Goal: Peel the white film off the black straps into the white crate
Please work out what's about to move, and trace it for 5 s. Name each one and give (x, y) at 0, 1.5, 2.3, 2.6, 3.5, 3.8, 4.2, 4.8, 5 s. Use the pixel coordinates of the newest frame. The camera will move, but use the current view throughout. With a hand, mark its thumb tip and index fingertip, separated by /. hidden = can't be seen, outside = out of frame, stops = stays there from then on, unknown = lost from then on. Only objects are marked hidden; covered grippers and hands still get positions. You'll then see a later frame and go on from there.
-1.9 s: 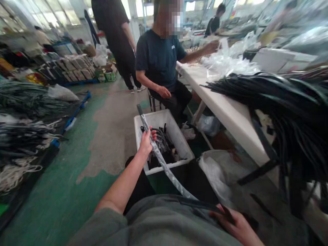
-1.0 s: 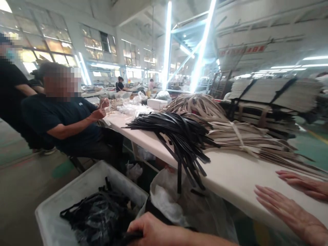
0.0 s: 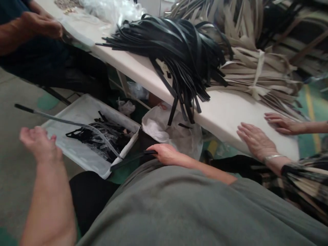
black strap: (143, 154) (125, 158) (113, 108) (117, 109) (114, 103) (134, 126) (135, 142) (121, 150) (122, 151)
white film sleeve: hidden (114, 141) (114, 139) (114, 137) (120, 138) (97, 138) (94, 147) (85, 148) (83, 146)
left hand: (44, 132)/(33, 126) (119, 138)/(121, 135) (121, 155)/(121, 152) (129, 162)/(129, 159) unknown
right hand: (154, 152)/(150, 150) (139, 149)/(133, 149) (105, 117)/(109, 117) (103, 108)/(106, 107) (104, 106)/(107, 108) (111, 108)/(115, 117) (128, 136)/(131, 148) (124, 155)/(131, 160) (125, 156)/(132, 162)

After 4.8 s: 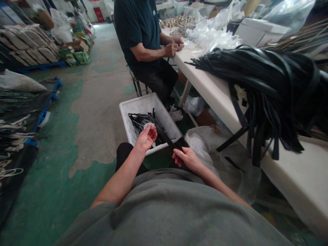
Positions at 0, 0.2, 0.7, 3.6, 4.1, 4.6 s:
white film sleeve: (149, 128) (149, 127) (149, 128) hidden hidden (163, 140)

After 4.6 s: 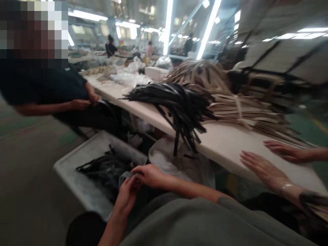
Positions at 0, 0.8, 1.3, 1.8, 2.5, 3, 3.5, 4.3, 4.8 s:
black strap: (131, 178) (122, 205) (124, 219) (139, 178) (121, 221) (109, 161) hidden hidden hidden
black strap: hidden hidden hidden hidden hidden (181, 176) (174, 178) (159, 181) (151, 187)
white film sleeve: (125, 179) (122, 205) (124, 219) (138, 185) (121, 221) (116, 166) hidden hidden hidden
white film sleeve: hidden hidden hidden hidden hidden hidden hidden (154, 180) (138, 182)
right hand: (135, 177)/(130, 174) (146, 176)/(142, 168) (128, 175)/(127, 178) (140, 171)/(144, 172) (162, 184)/(160, 187) (175, 171)/(174, 170) unknown

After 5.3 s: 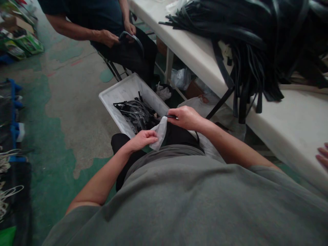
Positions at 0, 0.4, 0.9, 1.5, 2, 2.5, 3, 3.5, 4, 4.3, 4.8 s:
black strap: (174, 118) (172, 119) (181, 123) (190, 119) (180, 120) (166, 121) (165, 123) (165, 121) (160, 116) (160, 115) (162, 117)
white film sleeve: (159, 133) (158, 128) (168, 127) (168, 119) (159, 122) (155, 131) (157, 117) (150, 115) (143, 112) (143, 116) (150, 116)
left hand: (159, 140)/(160, 139) (161, 131)/(161, 129) (170, 137)/(170, 137) (112, 112)/(118, 117) (162, 131)/(162, 132) (152, 111)/(150, 116) (161, 116)/(160, 120) (155, 116)/(153, 119) (155, 117)/(154, 119) (154, 117)/(154, 118) (153, 115)/(152, 116)
right hand: (168, 119)/(169, 119) (163, 119)/(167, 127) (171, 128)/(175, 130) (173, 114)/(175, 115) (161, 119)/(161, 120) (159, 123)/(161, 133) (155, 124)/(159, 133) (168, 125)/(162, 117) (164, 121)/(158, 110) (167, 117)/(160, 107) (165, 116)/(160, 105)

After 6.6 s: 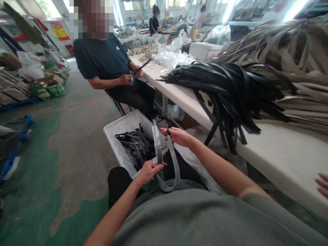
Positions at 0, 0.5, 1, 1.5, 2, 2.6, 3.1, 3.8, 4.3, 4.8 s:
black strap: (170, 187) (156, 149) (161, 155) (146, 131) hidden hidden hidden hidden hidden hidden
black strap: hidden hidden hidden hidden hidden hidden hidden (231, 128) (211, 170) (182, 162)
white film sleeve: (170, 187) (159, 156) (164, 163) (145, 136) hidden hidden hidden hidden hidden hidden
white film sleeve: hidden (146, 144) (152, 158) (134, 175) (146, 157) (158, 158) (135, 151) (170, 160) (199, 134) (156, 147)
left hand: (163, 166)/(164, 165) (154, 156)/(152, 153) (159, 162)/(157, 161) (133, 167)/(137, 169) (149, 152)/(146, 144) (164, 168)/(163, 168) (136, 145)/(135, 147) (173, 159)/(174, 157) (201, 131)/(199, 131) (157, 144)/(158, 145)
right hand: (169, 129)/(162, 134) (151, 142)/(147, 145) (155, 146)/(152, 150) (144, 123)/(140, 124) (145, 146)/(146, 154) (154, 150)/(153, 150) (201, 157)/(198, 158) (228, 140)/(225, 146) (221, 197)/(231, 201) (207, 184)/(202, 173)

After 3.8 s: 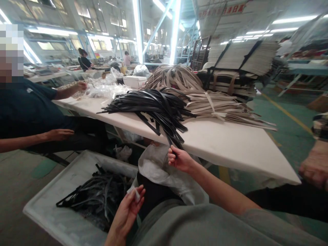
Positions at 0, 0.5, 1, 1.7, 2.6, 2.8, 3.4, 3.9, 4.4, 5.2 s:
black strap: (168, 137) (170, 180) (145, 189) (107, 213) (110, 206) (107, 207) (113, 197) (109, 199) (118, 196) (118, 207)
white film sleeve: (134, 195) (147, 154) (108, 193) (72, 228) (87, 224) (89, 220) (82, 218) (91, 217) (97, 209) (114, 206)
left hand: (137, 192)/(137, 189) (147, 150)/(147, 151) (108, 189)/(112, 189) (62, 230)/(69, 226) (91, 213)/(92, 218) (103, 207)/(105, 213) (103, 201)/(104, 203) (108, 196)/(109, 200) (106, 199)/(106, 204) (86, 196)/(95, 189)
right hand: (170, 146)/(170, 153) (189, 198)/(195, 197) (174, 196)/(167, 187) (120, 203)/(115, 204) (114, 202)/(110, 202) (111, 207)/(106, 203) (117, 195)/(107, 188) (116, 192)/(108, 185) (123, 195)/(120, 193) (133, 208)/(133, 212)

